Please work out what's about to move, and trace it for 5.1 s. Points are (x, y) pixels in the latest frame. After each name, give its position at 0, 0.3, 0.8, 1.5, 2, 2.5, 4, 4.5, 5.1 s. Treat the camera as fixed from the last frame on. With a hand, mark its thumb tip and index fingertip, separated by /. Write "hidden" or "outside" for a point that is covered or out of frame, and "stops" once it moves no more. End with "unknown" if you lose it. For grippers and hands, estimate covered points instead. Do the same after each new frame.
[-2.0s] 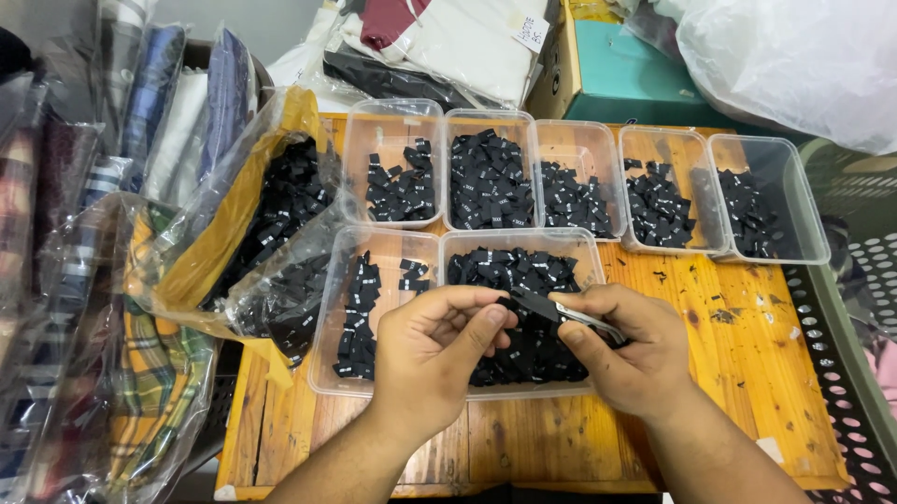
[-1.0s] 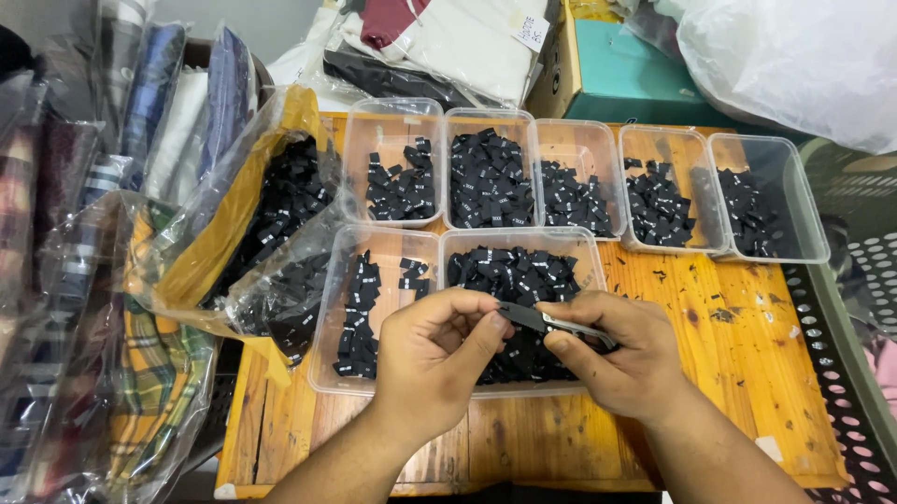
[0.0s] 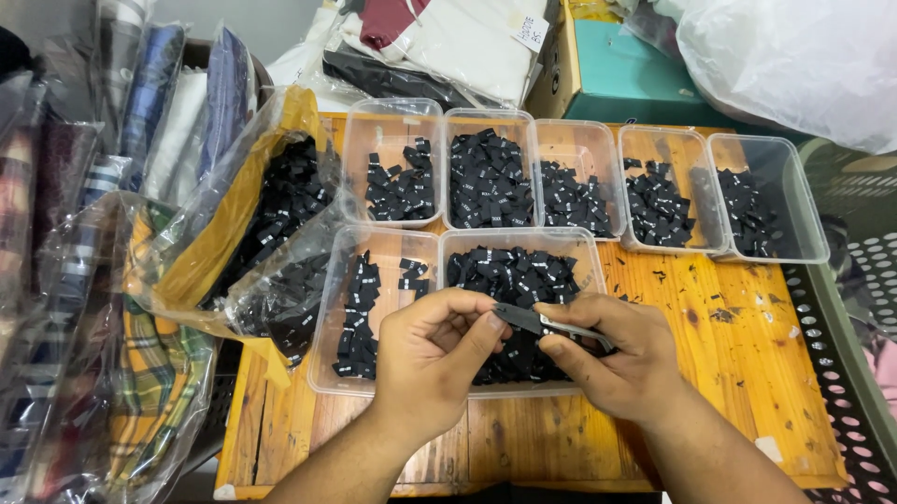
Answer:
black and silver thread snips: (552, 325) (552, 325) (552, 323) (584, 296) (592, 292) (594, 297) (559, 243) (464, 137) (631, 99)
small black fabric size label: (498, 308) (497, 308) (497, 308) (497, 300) (505, 331) (499, 304) (506, 299) (433, 176) hidden
left hand: (500, 320)/(503, 317) (499, 319)/(505, 316) (495, 317)/(500, 315) (497, 313)/(496, 291) (507, 334)/(509, 318) (500, 315)/(484, 274) (500, 305)/(473, 315) (452, 272)/(449, 280) (454, 289)/(454, 310)
right hand: (547, 346)/(543, 311) (548, 342)/(544, 314) (549, 342)/(546, 311) (588, 313)/(585, 285) (595, 310)/(598, 283) (595, 314)/(590, 283) (513, 303)/(561, 292) (440, 181)/(472, 174) (564, 120)/(545, 121)

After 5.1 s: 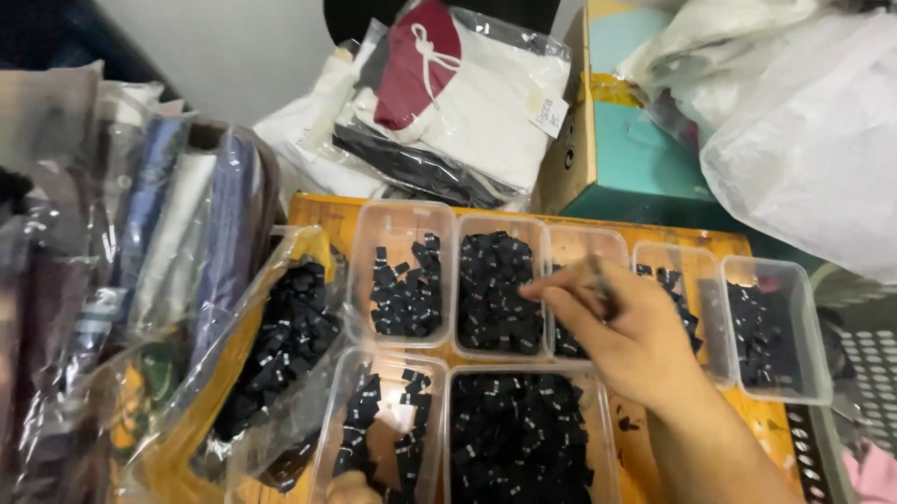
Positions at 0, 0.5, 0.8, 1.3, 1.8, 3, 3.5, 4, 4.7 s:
black and silver thread snips: (601, 283) (672, 356) (668, 382) (661, 377) (634, 386) (533, 430) (664, 382) (542, 497) (573, 377)
left hand: (449, 453)/(449, 472) (466, 433)/(466, 443) (464, 433)/(465, 443) (479, 429)/(491, 411) (471, 410)/(491, 399) (489, 377)/(504, 338) (410, 380)/(451, 429) (556, 428)/(603, 442) (487, 341)/(500, 337)
right hand: (546, 295)/(531, 291) (631, 347)/(648, 378) (637, 356)/(643, 390) (633, 354)/(648, 393) (606, 362)/(626, 396) (546, 441)/(563, 441) (619, 381)/(569, 388) outside (571, 382)/(525, 364)

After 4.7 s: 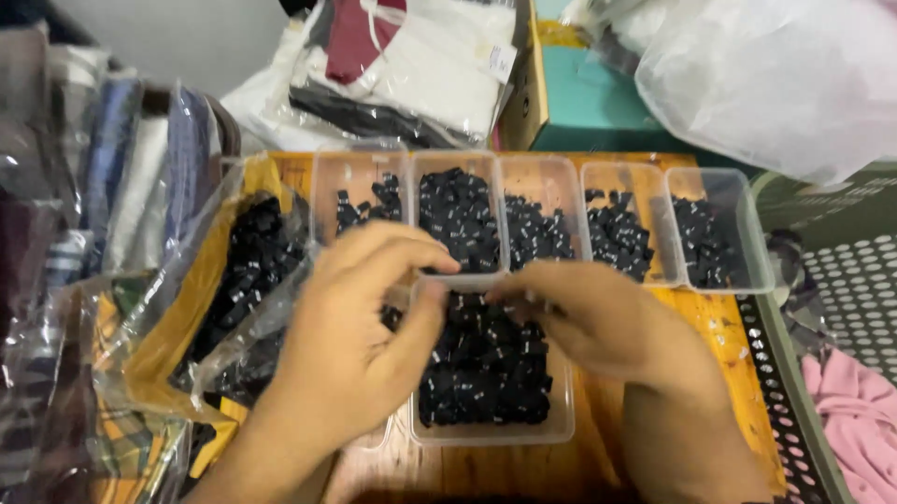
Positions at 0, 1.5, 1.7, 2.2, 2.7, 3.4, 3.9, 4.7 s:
black and silver thread snips: (541, 307) (516, 346) (537, 318) (507, 349) (559, 331) (608, 310) (597, 316) (579, 311)
small black fabric size label: hidden hidden hidden hidden hidden (534, 332) (514, 335) (504, 322)
left hand: (439, 275)/(456, 270) (428, 349)/(444, 355) (463, 343)/(473, 352) (450, 330)/(451, 331) (472, 302)/(456, 301) (499, 341)/(517, 299) (506, 343)/(515, 328) (497, 329)/(503, 332)
right hand: (539, 312)/(492, 296) (524, 358)/(519, 345) (513, 322)/(558, 325) (517, 359)/(508, 344) (501, 325)/(545, 332) (545, 321)/(598, 324) (525, 340)/(591, 332) (510, 326)/(574, 320)

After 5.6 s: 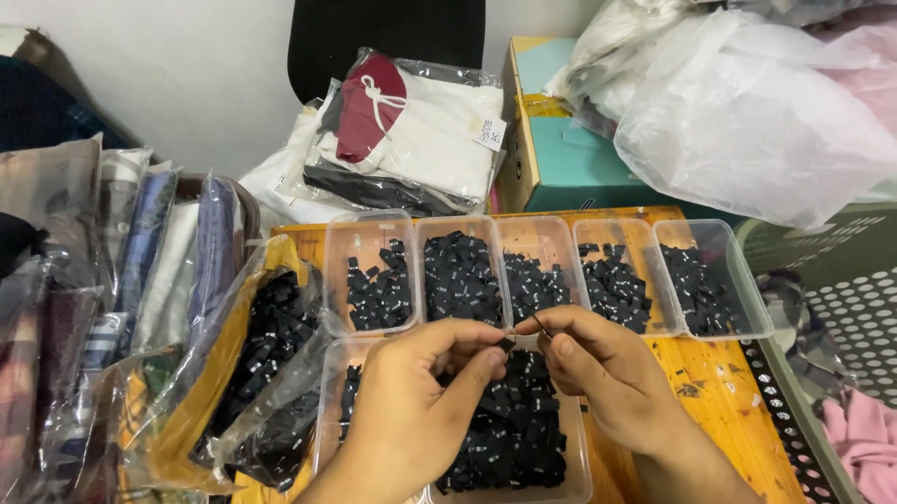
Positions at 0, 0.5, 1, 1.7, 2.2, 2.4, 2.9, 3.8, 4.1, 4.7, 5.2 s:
black and silver thread snips: (545, 332) (543, 376) (541, 357) (558, 374) (550, 380) stops
small black fabric size label: (506, 344) (491, 372) (501, 356) (503, 360) (508, 367) stops
left hand: (496, 354)/(507, 338) (485, 379)/(492, 367) (499, 363)/(503, 368) (495, 367)/(501, 361) (506, 375)/(508, 370) stops
right hand: (557, 338)/(519, 329) (535, 382)/(524, 363) (547, 371)/(540, 350) (558, 389)/(547, 361) (549, 393)/(540, 370) (546, 392)/(538, 369) (546, 390)/(545, 371) (551, 392)/(542, 361) stops

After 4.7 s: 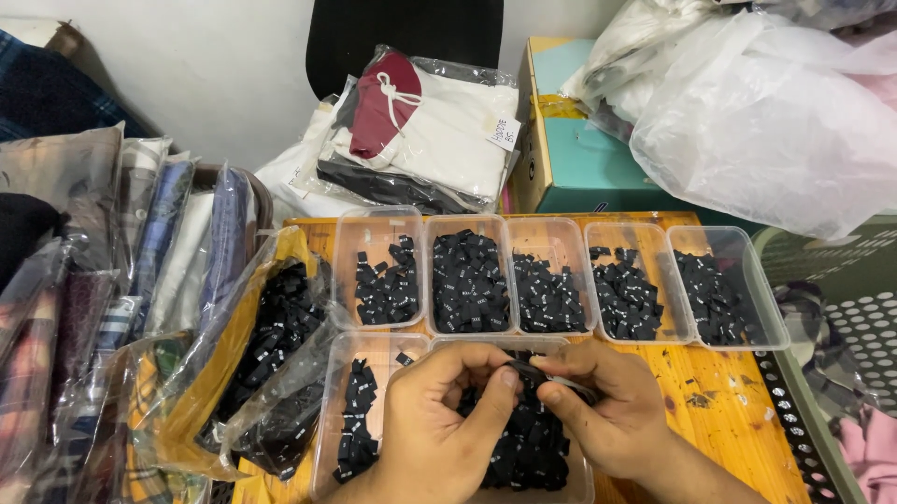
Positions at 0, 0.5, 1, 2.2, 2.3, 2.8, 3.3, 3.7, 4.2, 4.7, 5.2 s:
black and silver thread snips: (552, 378) (553, 378) (554, 376) (566, 402) (567, 399) (564, 407) (554, 391) (521, 402) (506, 412) stops
small black fabric size label: (513, 364) (511, 364) (513, 363) (515, 400) (515, 397) (512, 407) (501, 397) (489, 394) stops
left hand: (512, 374)/(510, 368) (510, 373)/(511, 367) (509, 370)/(515, 370) (475, 406)/(510, 390) (474, 411)/(512, 378) (501, 423)/(508, 369) (496, 409)/(492, 398) (483, 400)/(470, 395) (483, 406)/(471, 390) stops
right hand: (547, 391)/(541, 367) (551, 392)/(543, 365) (548, 387)/(543, 366) (527, 412)/(523, 398) (525, 409)/(526, 396) (527, 416)/(528, 413) (540, 408)/(522, 389) (529, 413)/(509, 423) (517, 426)/(512, 440) (515, 426)/(511, 440) (513, 428)/(506, 436)

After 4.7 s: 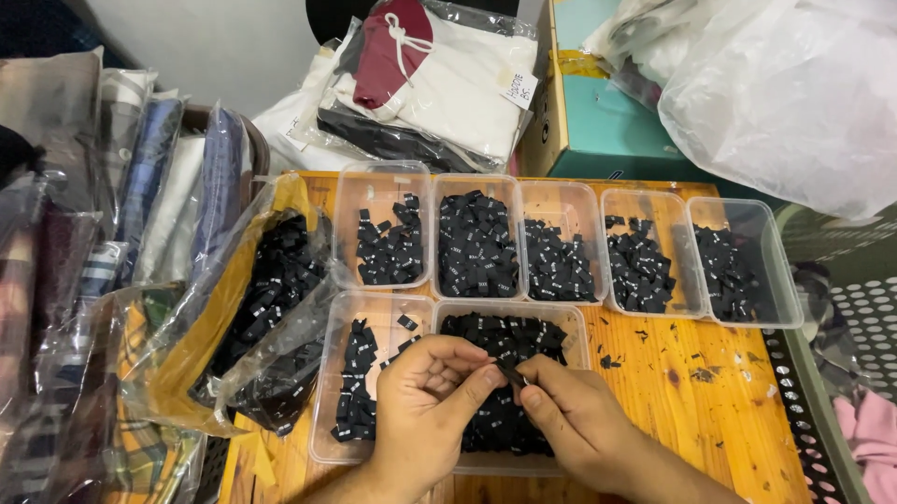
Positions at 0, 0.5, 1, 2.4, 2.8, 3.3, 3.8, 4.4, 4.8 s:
black and silver thread snips: (519, 379) (517, 378) (518, 376) (789, 304) (766, 293) (737, 286) (555, 358) (527, 357) (625, 325)
small black fabric size label: (498, 363) (496, 362) (501, 365) (746, 299) hidden hidden hidden hidden hidden
left hand: (497, 372)/(483, 358) (496, 373)/(484, 359) (497, 372)/(484, 358) (514, 363)/(520, 366) (514, 369)/(520, 372) (502, 359)/(508, 366) (446, 340)/(452, 333) (456, 347)/(462, 340) (480, 366)/(487, 355)
right hand: (527, 392)/(519, 406) (525, 394)/(515, 402) (526, 389)/(520, 403) (751, 296)/(752, 305) (749, 282)/(754, 295) (700, 275)/(724, 284) (540, 362)/(552, 366) (549, 371)/(554, 370) (550, 359)/(604, 344)

